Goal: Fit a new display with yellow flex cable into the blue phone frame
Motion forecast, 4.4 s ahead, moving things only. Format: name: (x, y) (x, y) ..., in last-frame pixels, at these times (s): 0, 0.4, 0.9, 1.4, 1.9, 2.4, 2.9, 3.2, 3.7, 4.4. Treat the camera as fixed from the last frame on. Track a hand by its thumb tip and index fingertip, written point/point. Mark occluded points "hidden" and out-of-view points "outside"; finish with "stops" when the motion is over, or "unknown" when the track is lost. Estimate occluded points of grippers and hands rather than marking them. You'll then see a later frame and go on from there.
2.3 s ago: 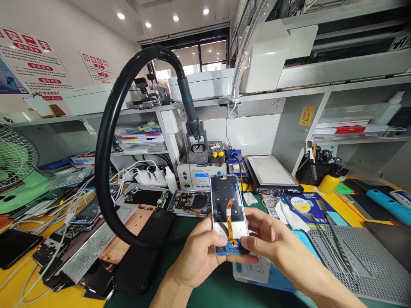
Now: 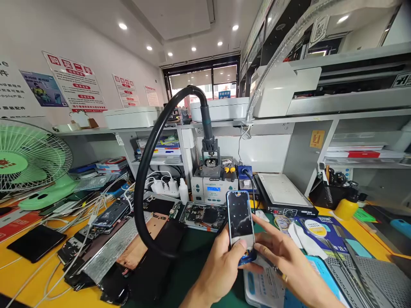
blue phone frame: (241, 225) (238, 225) (236, 226) (231, 222) (225, 217) (223, 217) (222, 215) (222, 215) (225, 217) (227, 221)
display with yellow flex cable: (239, 230) (237, 230) (236, 230) (230, 226) (224, 220) (222, 220) (221, 217) (220, 216) (221, 219) (224, 223)
left hand: (249, 239)/(247, 217) (242, 232)/(247, 225) (242, 235)/(245, 226) (237, 230)/(243, 220) (231, 224)/(237, 213) (232, 224)/(237, 213) (221, 216)/(232, 213) (215, 215)/(227, 208) (217, 214)/(227, 210) (210, 213)/(234, 212)
right hand: (255, 239)/(248, 214) (253, 241)/(247, 214) (254, 241)/(246, 216) (255, 236)/(247, 216) (247, 242)/(243, 253) (247, 243)/(242, 250) (243, 243)/(241, 244) (243, 243)/(239, 247) (242, 252)/(241, 258) (245, 252)/(248, 265)

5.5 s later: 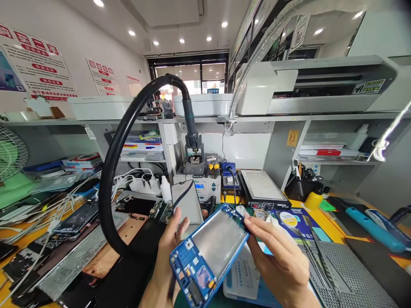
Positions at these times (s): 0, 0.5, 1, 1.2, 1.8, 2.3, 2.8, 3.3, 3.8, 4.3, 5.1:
blue phone frame: (211, 252) (210, 254) (212, 254) (212, 255) (213, 258) (227, 204) (233, 206) (232, 205) (229, 208) (233, 203) (228, 208)
display with yellow flex cable: (187, 204) (195, 208) (196, 209) (196, 209) (197, 208) (199, 214) (206, 215) (207, 216) (205, 219) (197, 218) (194, 215)
left hand: (182, 208)/(185, 215) (201, 230)/(200, 236) unknown
right hand: (251, 236)/(245, 224) (253, 234)/(243, 225) (249, 232)/(245, 219) (248, 231)/(244, 218) (245, 235)/(242, 229) (231, 235)/(235, 250) (222, 233)/(229, 240) (230, 231)/(232, 243) (241, 220)/(227, 225) (253, 210)/(229, 206) (246, 213)/(221, 214)

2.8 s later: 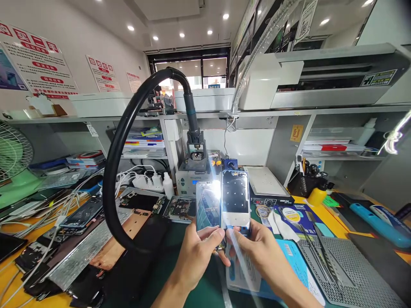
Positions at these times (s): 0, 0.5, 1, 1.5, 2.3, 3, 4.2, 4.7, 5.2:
display with yellow flex cable: (209, 210) (210, 212) (208, 215) (201, 213) (198, 210) (201, 209) (182, 209) (187, 210) (199, 212)
left hand: (227, 227)/(218, 213) (228, 227)/(223, 217) (212, 210)/(224, 213) (197, 205)/(216, 211) (185, 204)/(213, 206) (196, 208)/(210, 207) (182, 209)/(189, 206) (191, 211)/(187, 202) (205, 214)/(206, 206)
right hand: (226, 228)/(232, 235) (233, 226)/(235, 238) (244, 215)/(230, 220) (256, 205)/(232, 202) (250, 209)/(224, 210) (252, 209)/(231, 204) (254, 211)/(235, 205) (252, 213)/(236, 202) (235, 232)/(240, 201)

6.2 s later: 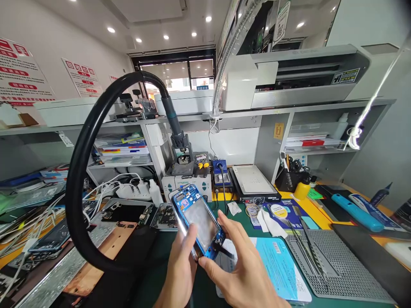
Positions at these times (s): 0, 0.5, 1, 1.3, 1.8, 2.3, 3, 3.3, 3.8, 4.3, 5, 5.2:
blue phone frame: (198, 220) (190, 220) (185, 222) (185, 222) (183, 229) (182, 231) (186, 226) (185, 228) stops
display with yellow flex cable: (191, 222) (188, 222) (185, 223) (184, 224) (186, 225) (191, 220) (185, 226) (184, 228) (188, 227) stops
left hand: (193, 222)/(198, 208) (187, 216)/(190, 204) (182, 215)/(194, 206) (182, 214)/(192, 208) (177, 217)/(201, 221) (180, 220)/(198, 221) (188, 218)/(200, 214) (186, 218)/(198, 214) (189, 218)/(199, 213) stops
right hand: (210, 254)/(218, 212) (221, 246)/(220, 226) (215, 261)/(204, 243) (212, 263)/(198, 244) (219, 268)/(199, 260) (208, 267)/(197, 262) (211, 260)/(199, 251) (210, 257)/(198, 249) (211, 248)/(199, 257) (212, 240)/(206, 255) (212, 241)/(212, 264) (213, 237)/(213, 263)

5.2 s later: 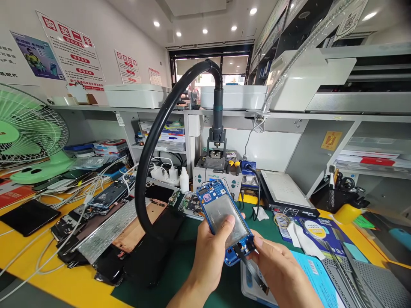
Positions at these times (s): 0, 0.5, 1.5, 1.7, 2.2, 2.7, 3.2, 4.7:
left hand: (232, 212)/(234, 210) (231, 211)/(235, 210) (233, 213)/(237, 211) (234, 213)/(237, 213) (233, 213)/(238, 213) (228, 211)/(236, 209) (227, 210)/(234, 207) (236, 214)/(246, 214)
right hand: (253, 236)/(253, 261) (254, 238)/(254, 262) (254, 236)/(248, 242) (252, 234)/(250, 245) (251, 241)/(255, 262) (249, 239)/(252, 260) (247, 237)/(251, 259) (249, 242)/(248, 264)

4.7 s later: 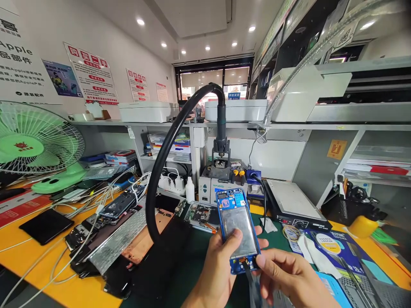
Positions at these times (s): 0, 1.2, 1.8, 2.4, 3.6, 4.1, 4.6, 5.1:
blue phone frame: (238, 229) (236, 230) (235, 229) (233, 238) (239, 251) (239, 250) (238, 248) (247, 245)
display with yellow flex cable: (238, 229) (236, 230) (235, 229) (234, 237) (240, 247) (241, 246) (240, 244) (248, 243)
left hand: (241, 226)/(252, 226) (239, 226)/(253, 227) (239, 225)/(249, 225) (246, 243)/(232, 210) (238, 248)/(252, 220) (236, 247)/(254, 220) (237, 237)/(248, 220) (257, 248)/(248, 220)
right hand: (255, 255)/(256, 280) (255, 256)/(250, 284) (248, 259)/(247, 280) (262, 265)/(254, 252) unknown

